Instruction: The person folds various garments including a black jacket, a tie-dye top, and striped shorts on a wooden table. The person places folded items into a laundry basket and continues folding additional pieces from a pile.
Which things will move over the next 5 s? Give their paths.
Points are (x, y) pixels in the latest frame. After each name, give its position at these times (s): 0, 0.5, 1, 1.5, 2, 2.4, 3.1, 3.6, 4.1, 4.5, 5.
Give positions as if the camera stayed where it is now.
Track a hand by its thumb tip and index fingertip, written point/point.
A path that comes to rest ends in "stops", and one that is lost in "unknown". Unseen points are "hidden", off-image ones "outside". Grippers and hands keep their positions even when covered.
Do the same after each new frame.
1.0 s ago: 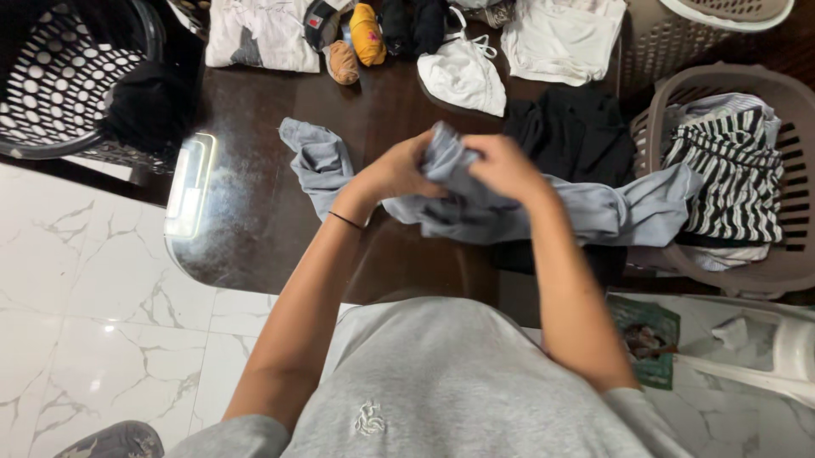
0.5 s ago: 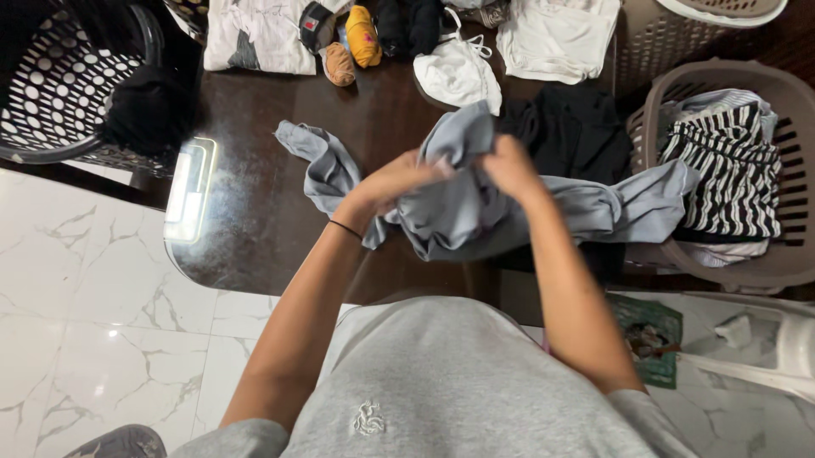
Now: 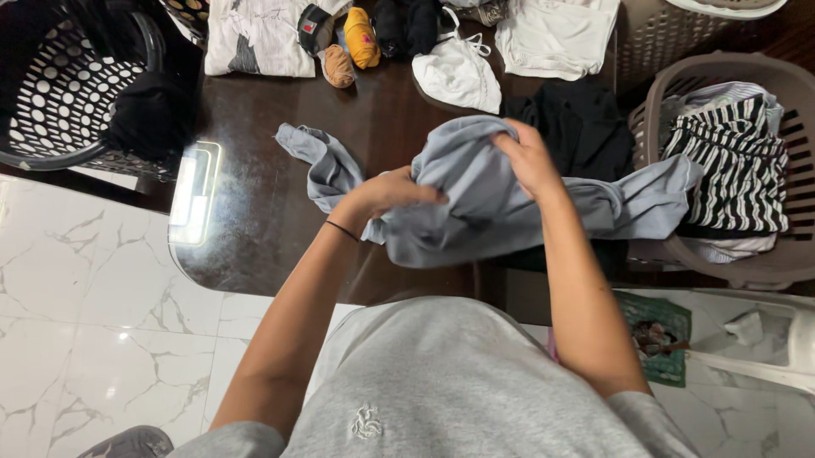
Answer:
grey-blue pants: (484, 204) (484, 207) (494, 196) (464, 207) (486, 193) (486, 203) (496, 195) (505, 181) (491, 186) (261, 194) (89, 341)
left hand: (440, 197)/(443, 182) (431, 203)/(418, 187) (457, 184)/(472, 178) (393, 168)/(402, 166) (382, 126)/(399, 124) (430, 157)/(441, 157) (418, 172)/(432, 156) (452, 200)/(455, 198) (386, 174)/(394, 167) (104, 230)/(124, 210) outside
right hand: (491, 133)/(482, 129) (508, 147)/(504, 124) (439, 214)/(444, 205) (466, 174)/(466, 162) (514, 172)/(514, 162) (513, 183)/(498, 170) (516, 138)/(523, 132) (444, 200)/(440, 183) (420, 178)/(410, 173) (312, 61)/(319, 71) (93, 292)/(97, 293)

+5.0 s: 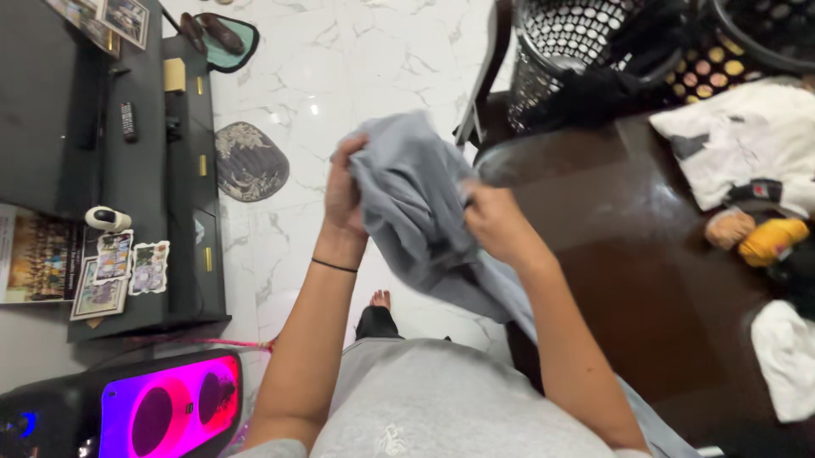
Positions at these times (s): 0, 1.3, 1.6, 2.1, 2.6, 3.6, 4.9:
grey-blue pants: (427, 216) (351, 174) (365, 166) (387, 114) (370, 142) (355, 141) (419, 107)
left hand: (367, 142)/(404, 134) (360, 169)/(351, 161) (319, 117)/(313, 109) (308, 88)/(308, 88) (310, 103)/(304, 110) (340, 82)/(362, 69) (356, 158)/(370, 162)
right hand: (466, 199)/(459, 197) (435, 88)/(444, 75) (474, 92)/(464, 86) (494, 46)/(493, 49) (455, 109)/(468, 115) (381, 98)/(376, 69) (469, 23)/(481, 7)

